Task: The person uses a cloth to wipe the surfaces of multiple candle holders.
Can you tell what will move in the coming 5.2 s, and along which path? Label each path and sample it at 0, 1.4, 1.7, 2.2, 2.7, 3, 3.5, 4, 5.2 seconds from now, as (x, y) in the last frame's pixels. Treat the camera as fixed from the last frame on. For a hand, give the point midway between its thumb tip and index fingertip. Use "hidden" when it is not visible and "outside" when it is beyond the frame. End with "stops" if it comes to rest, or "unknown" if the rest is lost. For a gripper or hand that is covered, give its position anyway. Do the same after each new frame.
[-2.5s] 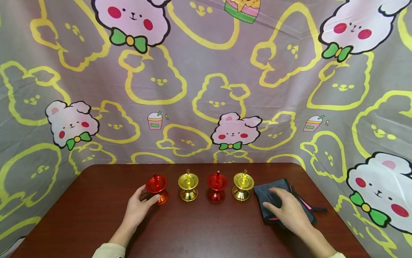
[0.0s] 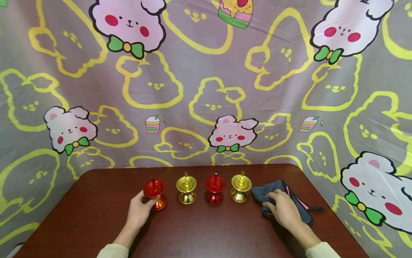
red metal candle holder: (156, 193) (183, 211) (193, 215) (202, 219) (202, 222) (202, 224) (202, 227) (201, 226) (196, 224)
gray and pink cloth: (277, 201) (257, 211) (242, 218) (230, 223) (227, 228) (225, 233) (223, 236) stops
left hand: (157, 194) (185, 207) (196, 211) (205, 215) (206, 218) (207, 219) (208, 223) (208, 224) (200, 216)
right hand: (264, 202) (255, 200) (238, 204) (223, 206) (215, 212) (214, 218) (215, 223) (213, 224) (209, 224)

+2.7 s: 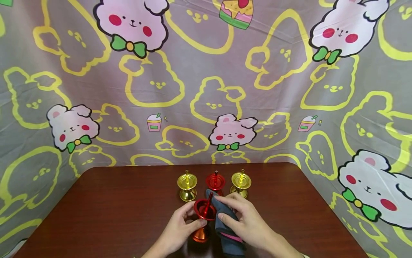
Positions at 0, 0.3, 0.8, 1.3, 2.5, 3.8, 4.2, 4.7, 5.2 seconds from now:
gray and pink cloth: (227, 223) (225, 227) (224, 230) (223, 230) (221, 230) (223, 231) (221, 230) (223, 229) (224, 229)
right hand: (216, 207) (215, 214) (216, 218) (214, 220) (210, 219) (210, 220) (209, 219) (212, 220) (213, 221)

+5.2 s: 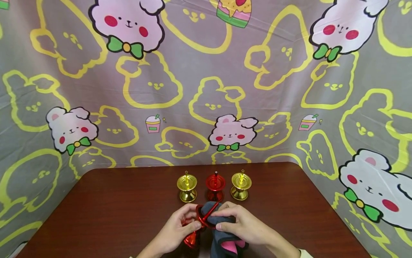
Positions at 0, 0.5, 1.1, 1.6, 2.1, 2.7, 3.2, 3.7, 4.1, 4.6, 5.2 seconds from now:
red metal candle holder: (198, 223) (198, 218) (198, 214) (200, 225) (199, 221) (201, 214) (200, 216) (200, 223) (198, 223) (200, 217) (199, 217)
left hand: (202, 217) (204, 213) (203, 209) (203, 221) (203, 217) (204, 214) (202, 214) (201, 222) (201, 222) (203, 219) (203, 216)

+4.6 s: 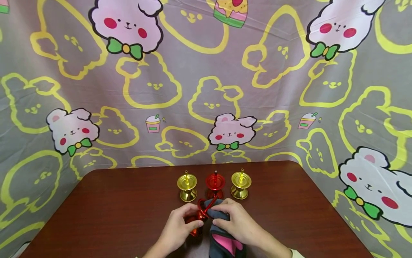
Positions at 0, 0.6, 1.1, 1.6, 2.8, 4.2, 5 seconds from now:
left hand: (203, 217) (203, 215) (199, 218) (200, 221) (200, 217) (204, 228) (202, 221)

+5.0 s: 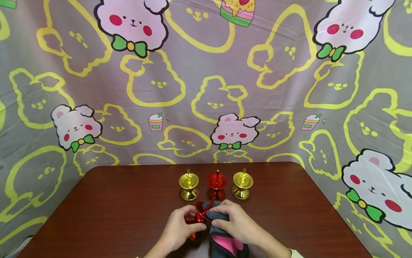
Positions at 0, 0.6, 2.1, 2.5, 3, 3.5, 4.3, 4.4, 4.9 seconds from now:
red metal candle holder: (198, 218) (201, 209) (200, 207) (201, 208) (206, 210) (203, 205) stops
gray and pink cloth: (225, 231) (221, 219) (217, 224) (217, 223) (218, 226) (217, 222) stops
left hand: (203, 221) (202, 207) (202, 207) (203, 209) (205, 210) (199, 204) (200, 204) (200, 205) (203, 206)
right hand: (209, 219) (216, 201) (208, 211) (210, 210) (209, 208) (213, 206) stops

